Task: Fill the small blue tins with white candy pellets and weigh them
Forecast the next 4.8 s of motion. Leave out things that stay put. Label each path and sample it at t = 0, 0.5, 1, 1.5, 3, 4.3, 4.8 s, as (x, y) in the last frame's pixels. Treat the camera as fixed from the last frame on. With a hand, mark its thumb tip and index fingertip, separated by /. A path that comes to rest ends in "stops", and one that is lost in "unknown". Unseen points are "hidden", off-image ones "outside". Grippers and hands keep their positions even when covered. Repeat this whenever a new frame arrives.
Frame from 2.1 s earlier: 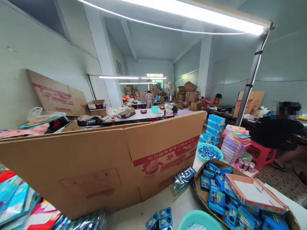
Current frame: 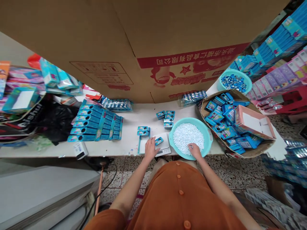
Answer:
small blue tin: (158, 141) (158, 141) (158, 141) (168, 137) (175, 140) hidden hidden
left hand: (158, 147)/(156, 138) (150, 167)/(146, 161) (154, 148)/(151, 140) (164, 142)/(164, 135) (176, 146)/(174, 141) unknown

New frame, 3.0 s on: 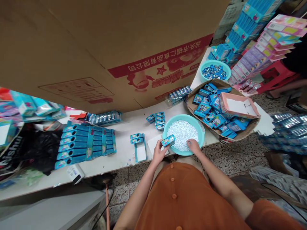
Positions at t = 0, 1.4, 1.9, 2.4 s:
small blue tin: (168, 141) hidden hidden (147, 151)

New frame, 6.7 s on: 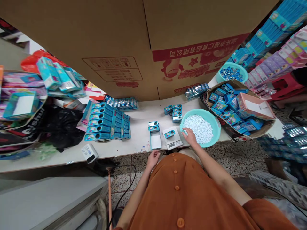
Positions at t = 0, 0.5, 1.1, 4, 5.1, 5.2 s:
small blue tin: (169, 134) (169, 134) (171, 134) (153, 131) stops
left hand: (160, 153)/(159, 152) (161, 154)/(160, 153) (172, 137)/(172, 132) (158, 132)/(155, 124) (168, 111)/(166, 108) (167, 110)/(165, 108)
right hand: (183, 133)/(182, 129) (195, 140)/(193, 138) (191, 144)/(193, 140) (188, 132)/(187, 128) (197, 144)/(197, 141) (197, 144)/(197, 141)

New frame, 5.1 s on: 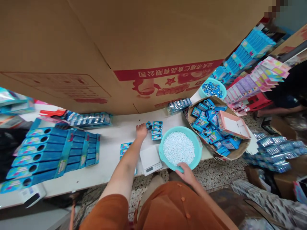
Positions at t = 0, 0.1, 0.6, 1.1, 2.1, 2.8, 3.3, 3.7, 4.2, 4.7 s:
small blue tin: (148, 125) (145, 126) (143, 159) (148, 158) (148, 158) (153, 155) (167, 152) (170, 153) (162, 157) (164, 158)
left hand: (147, 129)/(145, 126) (145, 130)/(143, 127) (145, 162)/(142, 157) (148, 165)/(144, 155) (138, 184)/(138, 178) (152, 163)/(150, 156) (166, 158)/(167, 151) (169, 160)/(169, 153) (162, 165)/(161, 158) (166, 166)/(163, 157)

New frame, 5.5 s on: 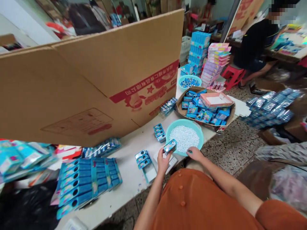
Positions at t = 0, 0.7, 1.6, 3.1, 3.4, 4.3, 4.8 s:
small blue tin: (170, 147) (159, 155) stops
left hand: (171, 151)/(167, 147) (160, 159)/(156, 156) (161, 177)/(159, 174) (157, 188)/(156, 187) (157, 186)/(156, 185) (156, 184)/(156, 183) (154, 186)/(155, 185)
right hand: (186, 152)/(187, 152) (187, 152)/(187, 153) (187, 151)/(187, 152) (181, 147)/(181, 145) (183, 146)/(182, 145) (173, 145)/(172, 144) (161, 152)/(160, 152)

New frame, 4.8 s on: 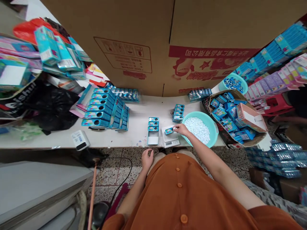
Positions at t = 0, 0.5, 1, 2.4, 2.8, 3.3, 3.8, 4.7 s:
small blue tin: (169, 131) (169, 131) (169, 131) (169, 131) (169, 131) (169, 131) (169, 131) (154, 136)
left hand: (153, 151)/(152, 150) (151, 151)/(151, 150) (150, 151)/(151, 151) (150, 153)/(150, 153) (149, 153)/(150, 153) (150, 153)/(150, 153) (157, 144)/(157, 143) (151, 141)/(155, 134)
right hand: (174, 130)/(172, 129) (174, 130)/(173, 128) (174, 130)/(173, 128) (173, 129)/(173, 128) (173, 126)/(173, 128) (188, 130)/(187, 133) (192, 139)/(190, 140) (190, 140)/(189, 143)

